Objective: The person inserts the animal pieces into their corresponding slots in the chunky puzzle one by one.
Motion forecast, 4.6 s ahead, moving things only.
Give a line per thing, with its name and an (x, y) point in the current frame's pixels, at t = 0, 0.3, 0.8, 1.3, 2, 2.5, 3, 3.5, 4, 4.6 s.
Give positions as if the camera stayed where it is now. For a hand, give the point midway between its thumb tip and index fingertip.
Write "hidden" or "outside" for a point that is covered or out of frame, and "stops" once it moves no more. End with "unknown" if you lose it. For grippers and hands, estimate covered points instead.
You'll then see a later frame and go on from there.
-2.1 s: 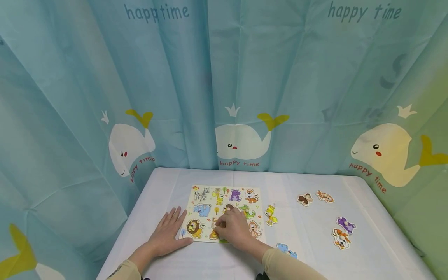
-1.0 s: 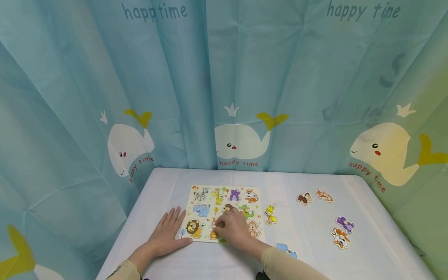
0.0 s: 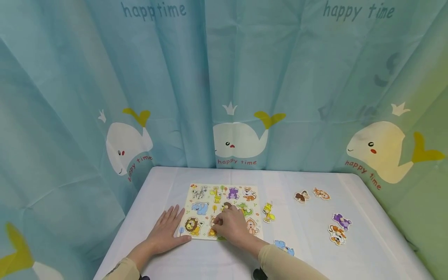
right hand: (213, 229) (213, 226) (238, 204) (260, 195) (284, 189) (300, 186) (307, 188) (306, 195) stops

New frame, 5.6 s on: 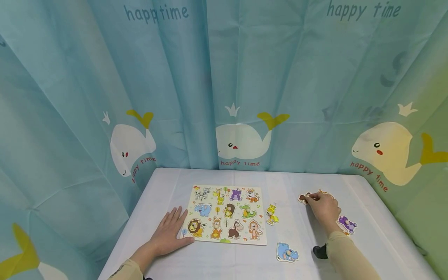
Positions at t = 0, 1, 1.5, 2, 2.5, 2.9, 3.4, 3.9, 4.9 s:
brown gorilla puzzle piece: (305, 198) (305, 199) (301, 197) (288, 193) (277, 195) (270, 199) (262, 204) (255, 209) (249, 216)
right hand: (309, 200) (310, 200) (307, 196) (292, 192) (280, 195) (273, 199) (265, 204) (258, 209) (252, 216)

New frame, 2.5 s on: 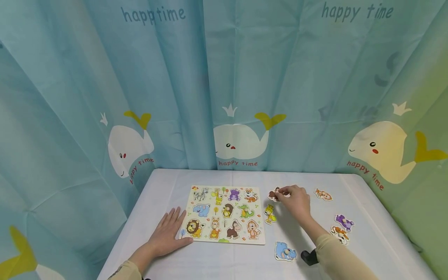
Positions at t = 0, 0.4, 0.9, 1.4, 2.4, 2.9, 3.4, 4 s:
brown gorilla puzzle piece: (275, 194) (268, 198) (260, 204) (253, 209) (247, 216) (246, 218) (244, 221) (238, 226)
right hand: (278, 194) (271, 198) (263, 203) (257, 209) (250, 216) (249, 217) (247, 220) (242, 225)

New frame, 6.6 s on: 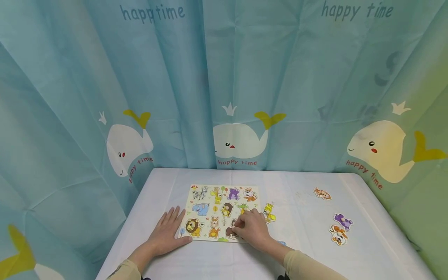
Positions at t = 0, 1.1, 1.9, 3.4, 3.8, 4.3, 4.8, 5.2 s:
right hand: (234, 230) (234, 230) (254, 206) (332, 206) (343, 209) (345, 215) stops

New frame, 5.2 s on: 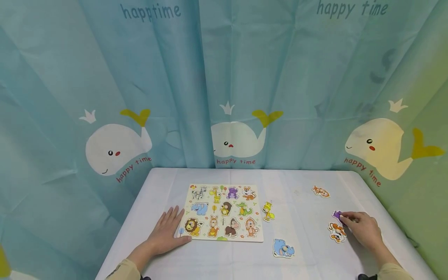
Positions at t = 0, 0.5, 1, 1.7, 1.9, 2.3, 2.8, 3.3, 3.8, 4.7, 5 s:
purple hippo puzzle piece: (340, 217) (340, 216) (340, 216) (334, 211) (328, 207) (310, 199) (288, 193) (268, 190) (254, 188) (238, 190) (234, 192)
right hand: (343, 216) (343, 216) (343, 216) (338, 211) (332, 208) (314, 200) (290, 194) (270, 190) (255, 189) (239, 191) (236, 191)

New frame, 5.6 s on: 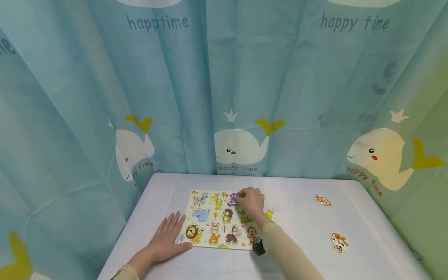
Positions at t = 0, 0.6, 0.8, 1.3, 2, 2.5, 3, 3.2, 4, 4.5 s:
right hand: (236, 199) (235, 201) (234, 201) (234, 201) (234, 201) (234, 201) (234, 201) (235, 199) (252, 194) (261, 200)

